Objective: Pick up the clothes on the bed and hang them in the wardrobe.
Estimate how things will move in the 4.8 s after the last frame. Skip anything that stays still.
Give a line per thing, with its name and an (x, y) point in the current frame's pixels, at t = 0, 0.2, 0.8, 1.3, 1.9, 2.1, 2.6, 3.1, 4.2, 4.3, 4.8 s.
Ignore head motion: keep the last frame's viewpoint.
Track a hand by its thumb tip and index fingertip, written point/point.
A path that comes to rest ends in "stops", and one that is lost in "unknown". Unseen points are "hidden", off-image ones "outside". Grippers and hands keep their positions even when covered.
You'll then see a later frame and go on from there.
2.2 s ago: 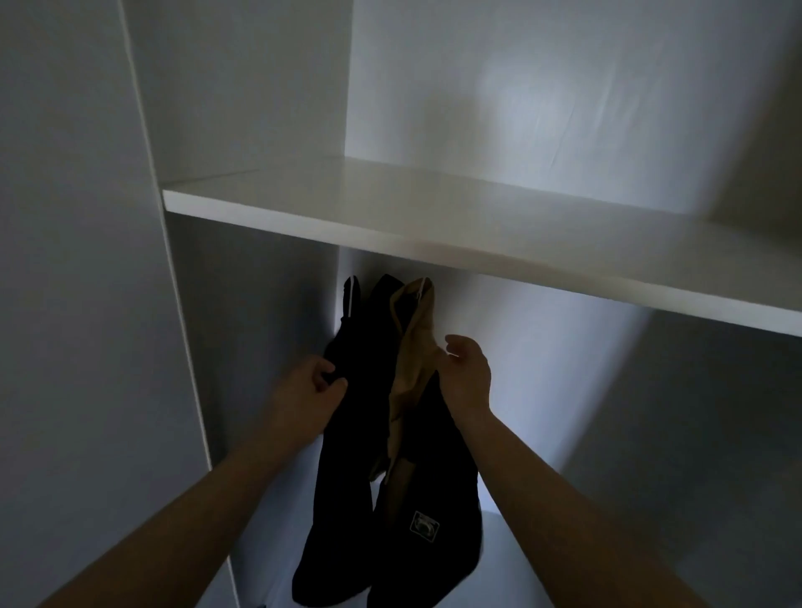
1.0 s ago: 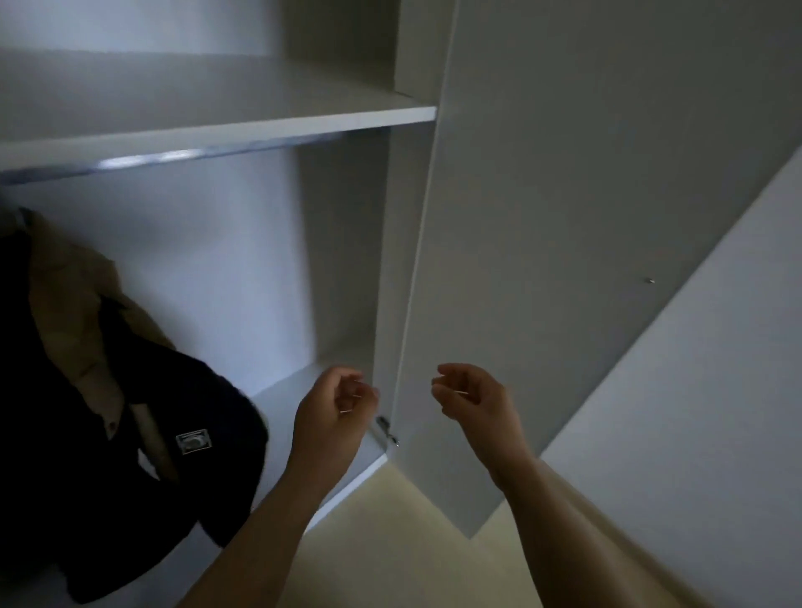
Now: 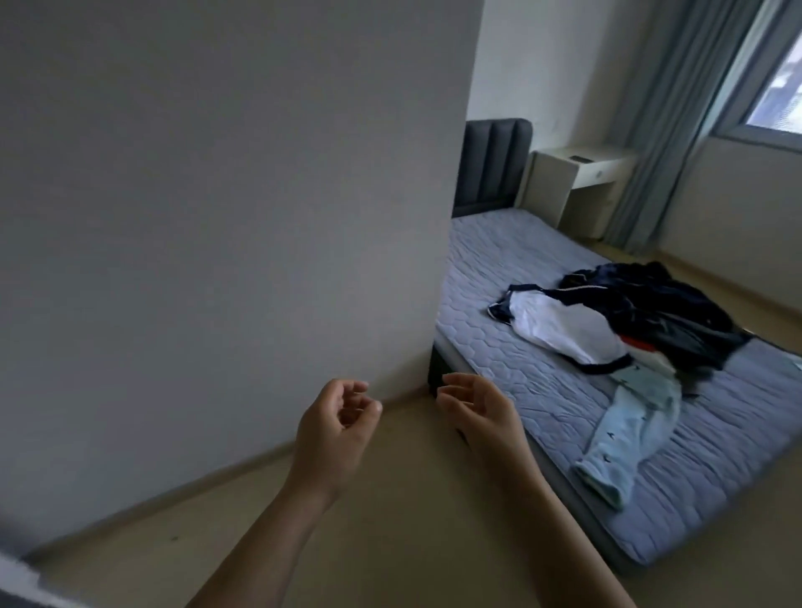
left hand: (376, 405)/(369, 392) (455, 378)/(452, 367) (571, 335)/(571, 325) (601, 302)/(600, 296) (542, 255)/(543, 250) (535, 254)/(537, 248) (519, 264)/(519, 262) (503, 301)/(503, 299) (505, 314)/(493, 314) (507, 314)/(493, 314) (503, 328)/(499, 327)
right hand: (439, 399)/(442, 381) (513, 385)/(517, 370) (622, 351)/(630, 343) (654, 309)/(658, 304) (593, 267)/(596, 263) (581, 266)/(585, 262) (562, 270)/(564, 268) (533, 309)/(534, 308) (524, 341)/(527, 338) (523, 350)/(526, 348) (523, 330)/(526, 333)

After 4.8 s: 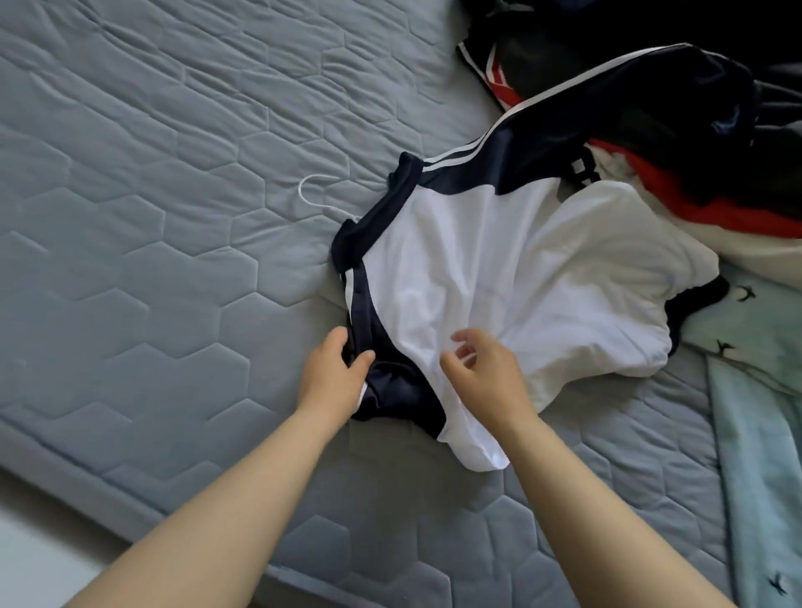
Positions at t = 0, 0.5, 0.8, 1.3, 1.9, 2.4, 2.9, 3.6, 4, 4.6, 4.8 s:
white and navy track jacket on hanger: (514, 270) (505, 294) (506, 296) (530, 289) hidden hidden hidden hidden hidden hidden hidden
left hand: (369, 350)/(352, 355) (350, 327)/(339, 350) (377, 305)/(378, 314) (511, 170)/(536, 194) unknown
right hand: (445, 352)/(449, 338) (410, 324)/(421, 307) (427, 327)/(430, 308) (706, 286)/(673, 251) unknown

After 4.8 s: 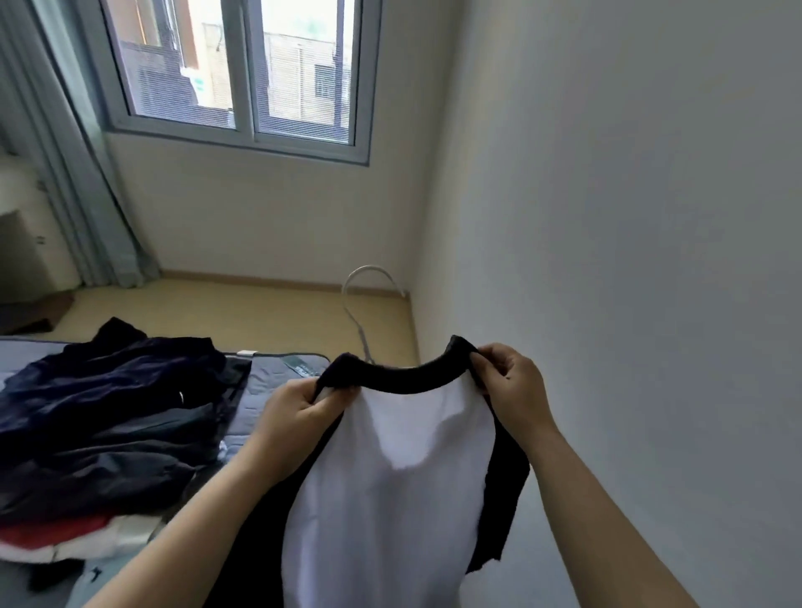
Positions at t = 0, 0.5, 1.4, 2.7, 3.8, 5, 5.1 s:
white and navy track jacket on hanger: (386, 489) (368, 326) (350, 218) (282, 172) (165, 170) (77, 206) (80, 213)
left hand: (355, 386)/(321, 414) (356, 272)/(363, 279) (329, 187)/(329, 195) (262, 151)/(259, 168) (135, 161)/(148, 164) (64, 206)/(88, 204) (71, 212)/(92, 212)
right hand: (470, 354)/(461, 361) (386, 265)/(383, 268) (374, 177)/(376, 172) (291, 150)/(289, 147) (143, 147)/(136, 147) outside outside

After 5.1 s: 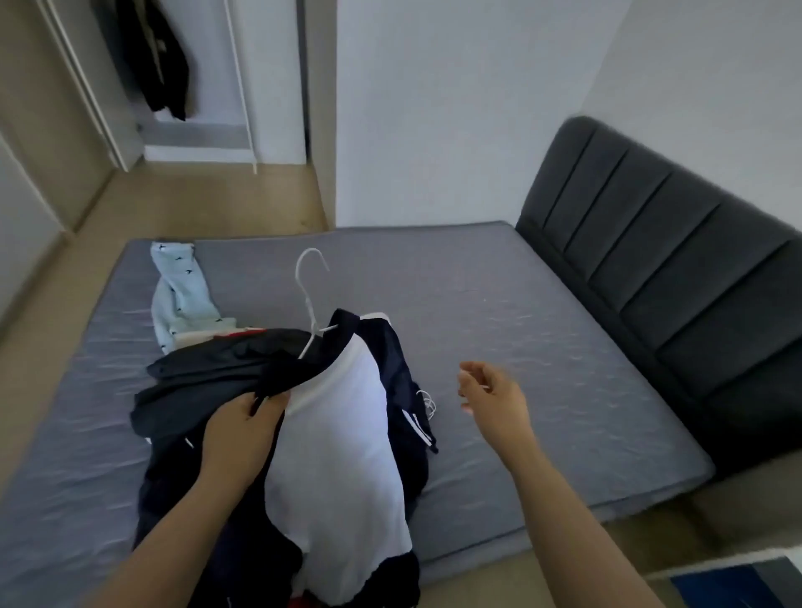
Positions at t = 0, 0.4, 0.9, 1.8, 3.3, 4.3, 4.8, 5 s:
white and navy track jacket on hanger: (332, 464) (262, 428) (325, 400) (325, 432) (351, 445) hidden hidden hidden
navy velvet top on hanger: (219, 533) (219, 533) (219, 533) (376, 456) (390, 389) outside outside outside
left hand: (280, 387)/(261, 429) (168, 377)/(158, 419) (297, 371)/(303, 395) (332, 424)/(342, 427) (268, 405)/(292, 446) unknown
right hand: (461, 374)/(458, 367) (376, 328)/(374, 325) (416, 350)/(411, 348) (405, 442)/(410, 444) (371, 314)/(376, 324) unknown

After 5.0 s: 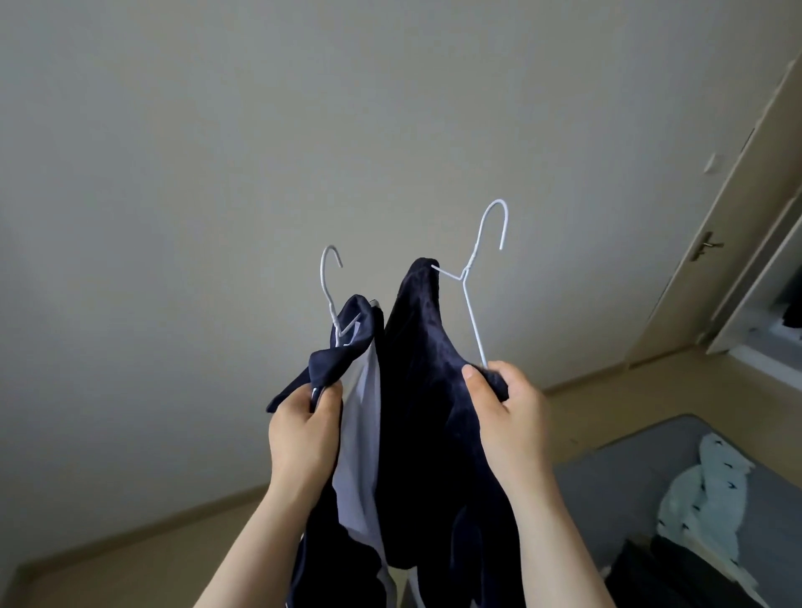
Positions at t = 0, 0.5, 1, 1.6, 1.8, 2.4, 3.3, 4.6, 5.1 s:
white and navy track jacket on hanger: (348, 451) (347, 332) (396, 282) (446, 265) (473, 266) (556, 255) (653, 245) (768, 244) outside
navy velvet top on hanger: (439, 458) (397, 344) (437, 295) (469, 272) (494, 271) (581, 260) (680, 255) (799, 250) outside
left hand: (327, 387)/(309, 417) (351, 295)/(337, 309) (401, 255)/(389, 261) (463, 244)/(462, 252) (490, 246)/(484, 256) (572, 235)/(567, 243) (664, 230)/(657, 235) (780, 230)/(772, 236) outside
right hand: (470, 368)/(473, 388) (440, 294)/(440, 306) (470, 255)/(467, 268) (508, 247)/(506, 256) (531, 247)/(529, 255) (617, 239)/(612, 245) (717, 236)/(712, 242) outside outside

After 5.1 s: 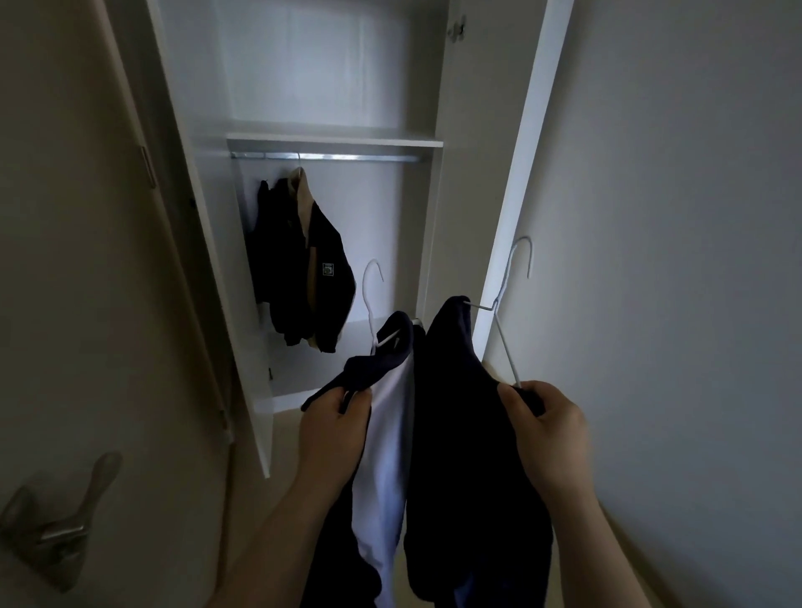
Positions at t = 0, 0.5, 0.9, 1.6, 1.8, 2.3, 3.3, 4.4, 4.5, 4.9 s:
white and navy track jacket on hanger: (376, 464) (384, 302) (372, 252) (365, 216) (362, 213) (352, 216) (338, 216) (348, 182) stops
navy velvet top on hanger: (474, 476) (441, 330) (421, 278) (402, 238) (398, 238) (391, 232) (379, 226) (401, 228) (403, 227) (386, 236)
left hand: (361, 387)/(349, 416) (369, 282)/(363, 299) (363, 246)/(356, 255) (357, 205)/(356, 217) (356, 199)/(358, 209) (344, 187)/(345, 198) (338, 188)/(332, 194) (379, 201)/(371, 206) (380, 201)/(369, 204) (374, 202)/(371, 211)
right hand: (505, 388)/(501, 401) (461, 277)/(458, 284) (432, 243)/(432, 253) (414, 213)/(414, 217) (409, 212)/(409, 217) (399, 205)/(400, 211) (391, 201)/(392, 207) (426, 201)/(423, 202) (428, 200)/(426, 202) (414, 204)/(415, 200)

